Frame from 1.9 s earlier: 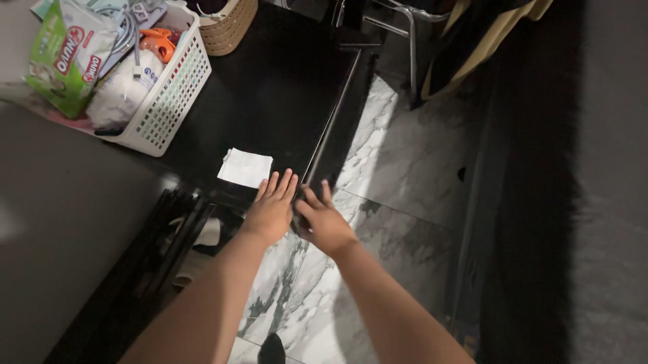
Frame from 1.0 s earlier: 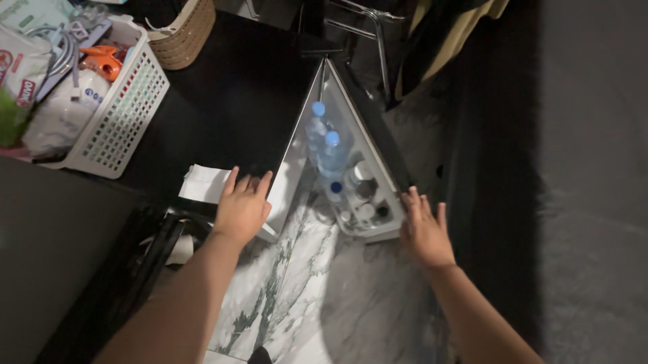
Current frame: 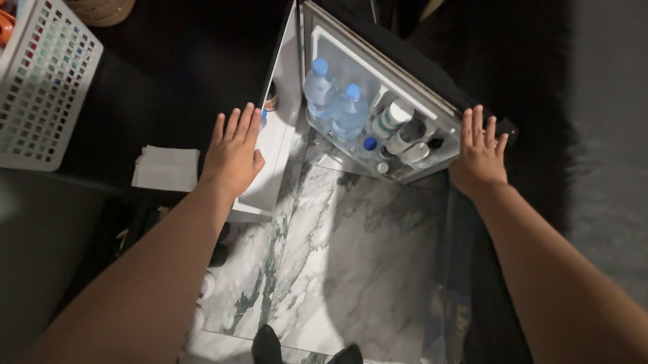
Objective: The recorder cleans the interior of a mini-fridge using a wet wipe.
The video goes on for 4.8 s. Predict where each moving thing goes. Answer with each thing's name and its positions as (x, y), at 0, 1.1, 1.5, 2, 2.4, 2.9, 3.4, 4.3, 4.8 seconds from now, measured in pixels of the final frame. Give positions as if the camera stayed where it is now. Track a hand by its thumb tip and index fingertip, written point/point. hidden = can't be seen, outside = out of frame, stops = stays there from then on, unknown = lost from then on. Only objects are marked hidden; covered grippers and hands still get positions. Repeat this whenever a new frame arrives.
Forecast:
left hand: (257, 151)/(255, 109) (276, 136)/(284, 124) (308, 109)/(311, 88) (316, 100)/(319, 70) (314, 97)/(311, 63) (315, 108)/(306, 68) (319, 110)/(312, 69) (330, 112)/(317, 67) (333, 113)/(317, 69)
right hand: (461, 159)/(470, 110) (406, 126)/(401, 108) (383, 123)/(380, 104) (366, 109)/(367, 86) (330, 95)/(335, 66) (326, 92)/(330, 73) (329, 90)/(331, 70) (323, 81)/(327, 58) (322, 78)/(328, 57)

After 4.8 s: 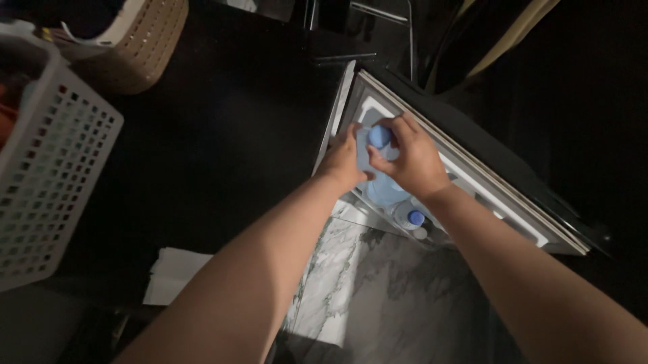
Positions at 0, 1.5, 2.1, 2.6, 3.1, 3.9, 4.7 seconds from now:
large water bottle with light blue cap: (372, 152) outside outside (87, 25) (107, 18) (154, 54) (154, 54)
large water bottle with light blue cap: (385, 191) (385, 191) (385, 191) (385, 191) (385, 191) (370, 190) (374, 189)
left hand: (373, 179)/(358, 124) (331, 71)/outside (144, 46)/outside (137, 74)/outside (167, 103)/outside (334, 209)/(337, 190) (361, 219)/(343, 190)

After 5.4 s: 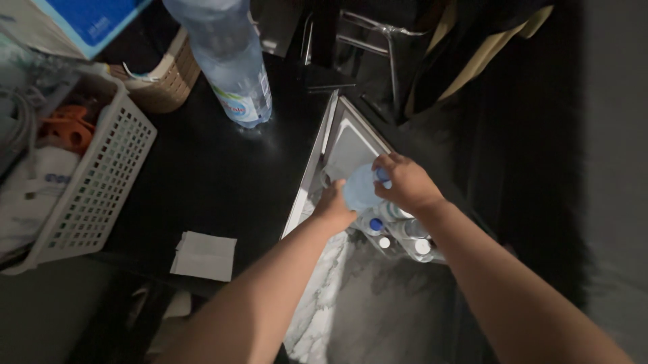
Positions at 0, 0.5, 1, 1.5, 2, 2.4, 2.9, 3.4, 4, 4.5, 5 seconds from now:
mini-fridge door: (400, 182) (400, 182) (400, 182) (400, 182) (400, 182) (400, 182) (400, 182) (366, 221) (381, 194) (389, 177) (391, 179)
large water bottle with light blue cap: (363, 188) (383, 178) (378, 125) (256, 127) (222, 135) (219, 139) (215, 138) (164, 133) stops
left hand: (356, 212)/(341, 179) (391, 219)/(366, 157) (404, 183)/(368, 107) (234, 181)/(186, 113) (186, 181)/(158, 144) (188, 181)/(155, 142) (207, 171)/(148, 127) (291, 258)/(271, 230) (352, 254)/(351, 220) (369, 235)/(378, 217) (377, 231)/(391, 217)
right hand: (378, 186)/(377, 167) (400, 185)/(407, 147) (375, 142)/outside (101, 159)/(115, 57) (15, 163)/(23, 86) (34, 165)/(50, 91) (130, 165)/(133, 77) (358, 185)/(356, 160) (397, 243)/(412, 203) (420, 216)/(435, 179) (433, 212)/(436, 175)

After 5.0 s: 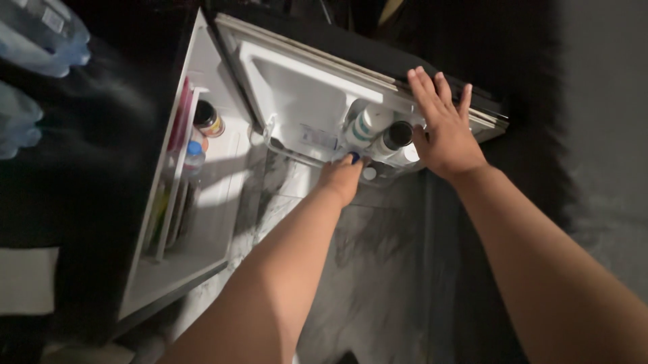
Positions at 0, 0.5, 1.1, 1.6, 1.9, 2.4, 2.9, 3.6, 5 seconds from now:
mini-fridge door: (349, 99) (376, 131) stops
small water bottle with dark blue cap: (351, 160) (350, 161) (371, 162) (363, 161) (361, 164) (329, 127) (153, 77) (87, 71) (55, 79)
left hand: (352, 180)/(366, 158) (352, 172)/(360, 155) (356, 172)/(361, 147) (356, 181)/(356, 151) (352, 174)/(353, 143) (345, 163)/(318, 89) (179, 114)/outside (98, 140)/outside (329, 209)/(332, 158)
right hand: (417, 132)/(412, 72) (424, 127)/(411, 86) (365, 172)/(376, 139) (366, 168)/(365, 149) (363, 176)/(364, 157) (322, 116)/(324, 74) outside outside (381, 202)/(380, 191)

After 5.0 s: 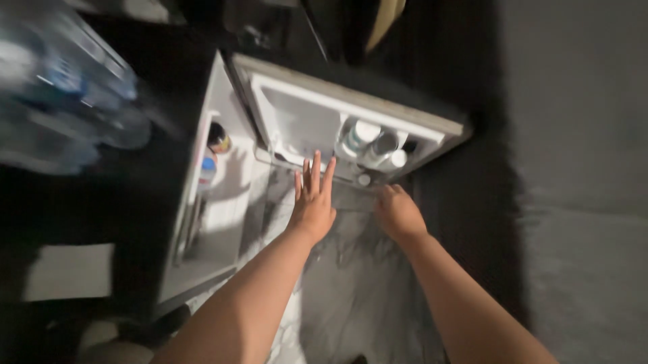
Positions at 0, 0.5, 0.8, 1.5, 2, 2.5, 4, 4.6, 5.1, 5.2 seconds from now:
short white-capped bottle: (363, 180) (363, 180) (363, 180) (371, 180) (380, 186) (382, 184) (253, 165) (160, 206) (150, 201) (157, 200)
small white bottle with dark cap: hidden (367, 163) (367, 163) (367, 163) (365, 162) (360, 160) (195, 155) (107, 219) (101, 215) (108, 215)
left hand: (329, 208)/(331, 159) (345, 199)/(345, 165) (352, 188)/(359, 159) (347, 184)/(365, 163) (366, 171)/(371, 169) (360, 167)/(365, 158) (214, 166)/(187, 116) (130, 232)/(92, 189) (126, 223)/(71, 191) (135, 229)/(81, 192)
right hand: (378, 200)/(376, 189) (373, 198)/(380, 176) (371, 188)/(373, 170) (375, 184)/(374, 171) (378, 191)/(382, 178) (381, 192)/(387, 178) (238, 168)/(227, 140) (155, 223)/(127, 196) (137, 214)/(110, 191) (142, 212)/(124, 187)

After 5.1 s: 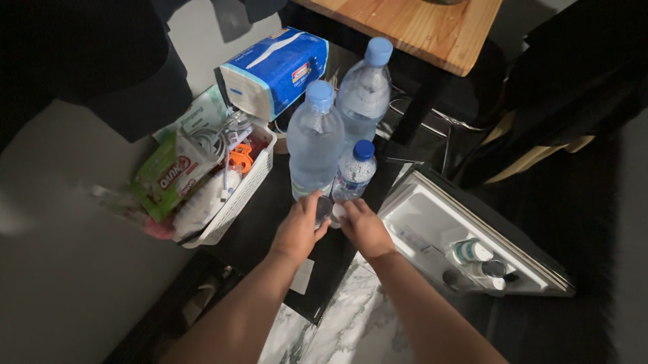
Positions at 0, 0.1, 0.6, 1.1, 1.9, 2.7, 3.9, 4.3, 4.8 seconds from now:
short white-capped bottle: (338, 214) (338, 215) (325, 209) stops
slim frosted bottle with white cap: (456, 279) (456, 279) (456, 279) (456, 279) (460, 278) (453, 279) (425, 227) (375, 207) (352, 203)
left hand: (329, 221)/(318, 191) (329, 227)/(319, 193) (376, 240)/(381, 221) (417, 284)/(425, 277) (419, 281)/(428, 263) (419, 279)/(430, 262) (388, 236)/(398, 212) (347, 229)/(353, 212) (336, 232)/(338, 224)
right hand: (341, 220)/(338, 201) (342, 219)/(341, 202) (395, 243)/(397, 231) (460, 298)/(459, 292) (454, 281)/(476, 278) (456, 281)/(467, 279) (432, 223)/(442, 218) (379, 202)/(388, 192) (351, 197)/(358, 186)

